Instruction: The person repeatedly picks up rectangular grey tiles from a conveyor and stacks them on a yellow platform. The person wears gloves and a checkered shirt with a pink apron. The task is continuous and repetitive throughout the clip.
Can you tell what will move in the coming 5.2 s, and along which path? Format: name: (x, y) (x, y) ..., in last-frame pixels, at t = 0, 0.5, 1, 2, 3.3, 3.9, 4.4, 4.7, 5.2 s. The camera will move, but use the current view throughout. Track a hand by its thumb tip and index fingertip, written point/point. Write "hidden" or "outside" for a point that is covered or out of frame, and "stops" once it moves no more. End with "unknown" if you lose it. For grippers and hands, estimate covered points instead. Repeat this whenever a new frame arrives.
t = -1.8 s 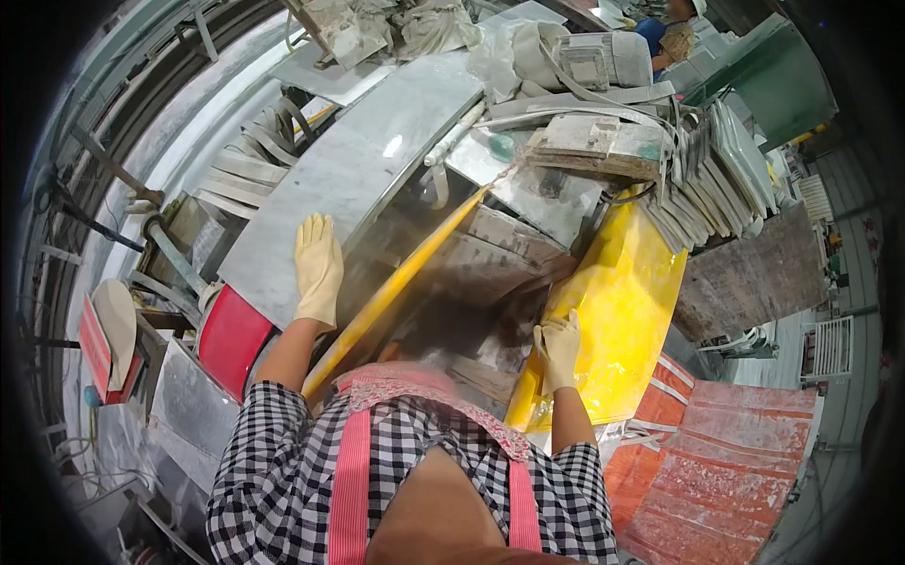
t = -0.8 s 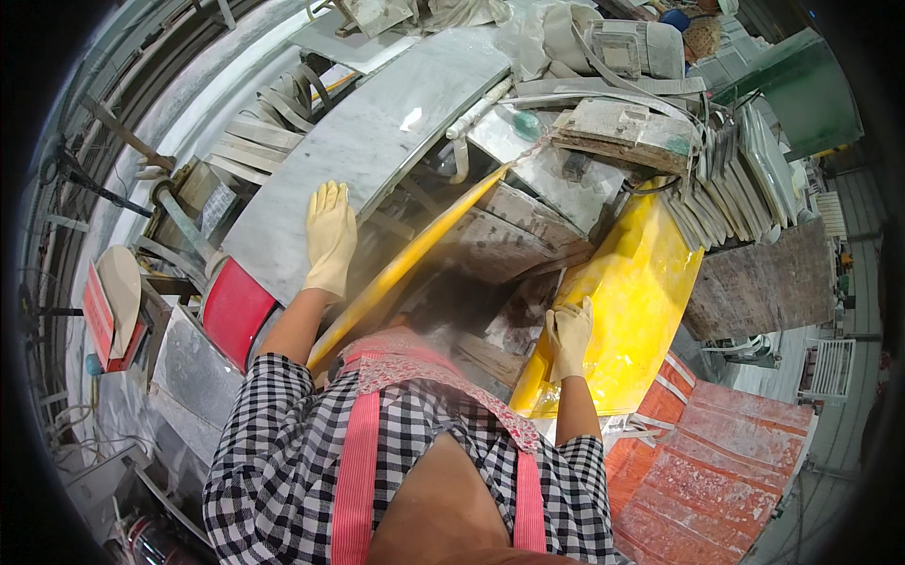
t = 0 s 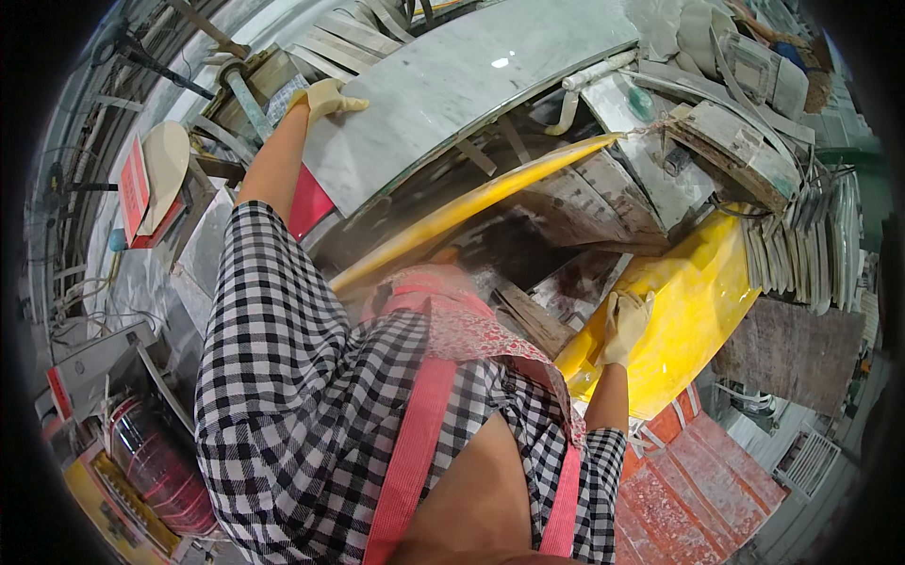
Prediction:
grey marble tile: (362, 141) (333, 131) (405, 58) (881, 276) (856, 237) stops
left hand: (364, 104)/(343, 94) (312, 88)/(306, 98) (332, 37)/(353, 39) (854, 187)/(842, 185) (555, 29)/outside (367, 114)/(356, 94) (359, 118)/(344, 98) (358, 110)/(343, 90) (815, 152)/(812, 128)
right hand: (615, 291)/(615, 297) (620, 292)/(620, 298) (616, 252)/(607, 241) (881, 283)/(878, 275) (863, 273)/(867, 257) (857, 227)/(861, 229) (853, 234)/(858, 235) (854, 230)/(859, 232) (875, 301)/(874, 297)

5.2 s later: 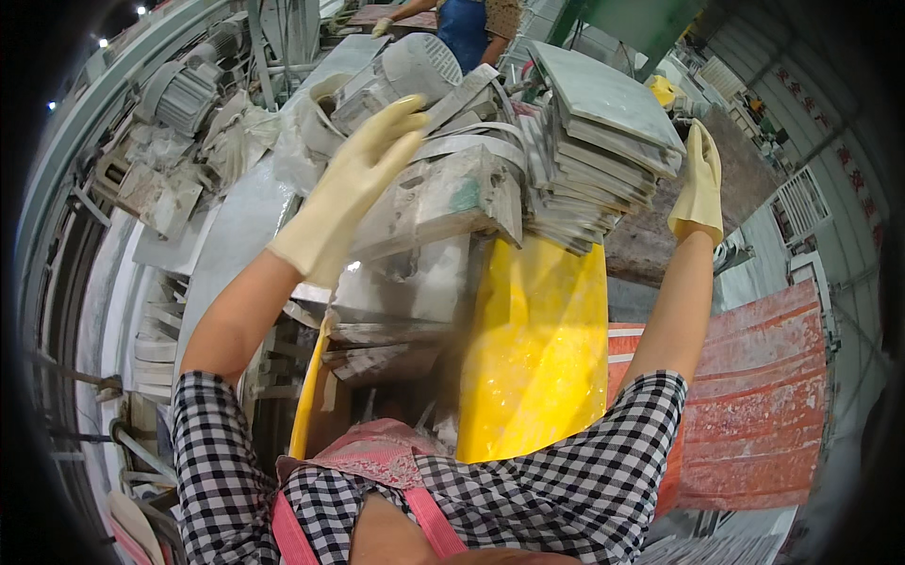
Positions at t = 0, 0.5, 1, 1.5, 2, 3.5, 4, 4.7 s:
grey marble tile: (605, 95) (613, 99) (619, 102) (585, 95) stops
grey marble tile with dark spots: hidden hidden hidden hidden (211, 409) (420, 356) (515, 303) (508, 305)
left hand: (417, 141)/(414, 105) (588, 88)/(563, 76) (597, 95)/(574, 89) (512, 107)/(509, 81) (182, 416)/(166, 402) (378, 360)/(395, 358) (483, 304)/(466, 316) (164, 353)/(151, 339)
right hand: (690, 124)/(688, 117) (689, 128)/(678, 125) (687, 132)/(672, 124) (683, 119)/(696, 112) (336, 379)/(334, 389) (476, 373)/(470, 365) (556, 320)/(548, 333) (534, 306)/(541, 309)

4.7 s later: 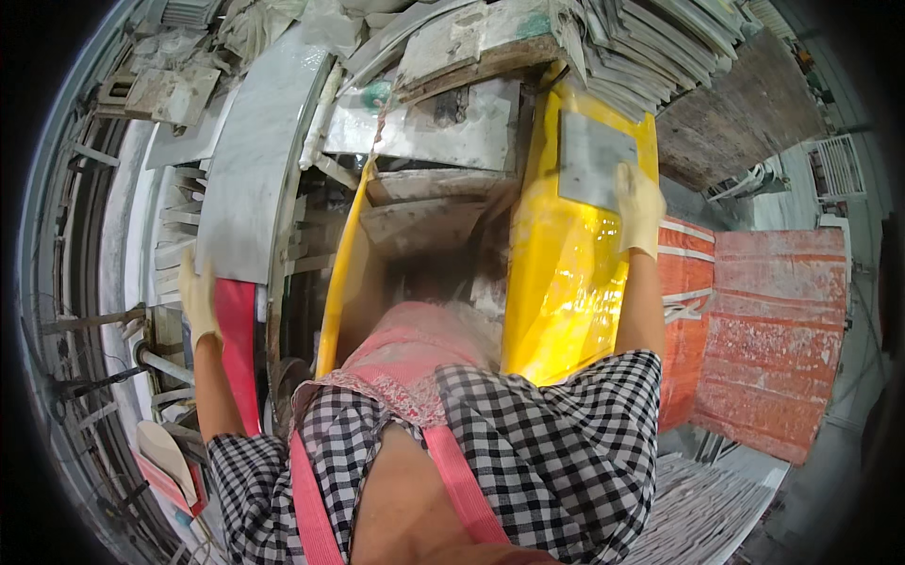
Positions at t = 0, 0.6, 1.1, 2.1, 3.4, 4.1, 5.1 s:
left hand: (206, 252)/(190, 244) (218, 278)/(201, 267) (216, 265)/(216, 267) (290, 237)/(269, 217) (293, 270)/(274, 247) (291, 276)/(269, 254) (268, 314)/(242, 291)
right hand: (621, 166)/(625, 173) (524, 225)/(530, 211) (467, 243)/(468, 227) (514, 248)/(524, 251) (520, 243)/(528, 245) (512, 250)/(520, 255) (484, 277)/(486, 279)

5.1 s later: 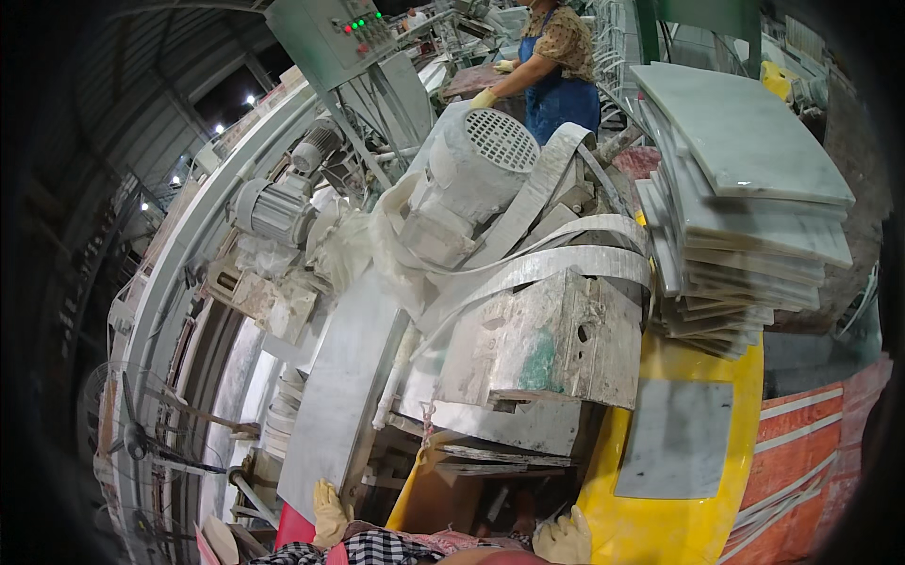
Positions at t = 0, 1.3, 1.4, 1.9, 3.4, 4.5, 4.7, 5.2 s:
right hand: (540, 536)/(545, 536) (534, 539)/(541, 521) (538, 540)/(544, 542) (552, 521)/(560, 509) (579, 502)/(587, 505) (574, 504)/(585, 505) (570, 505)/(585, 505) (574, 503)/(582, 513)

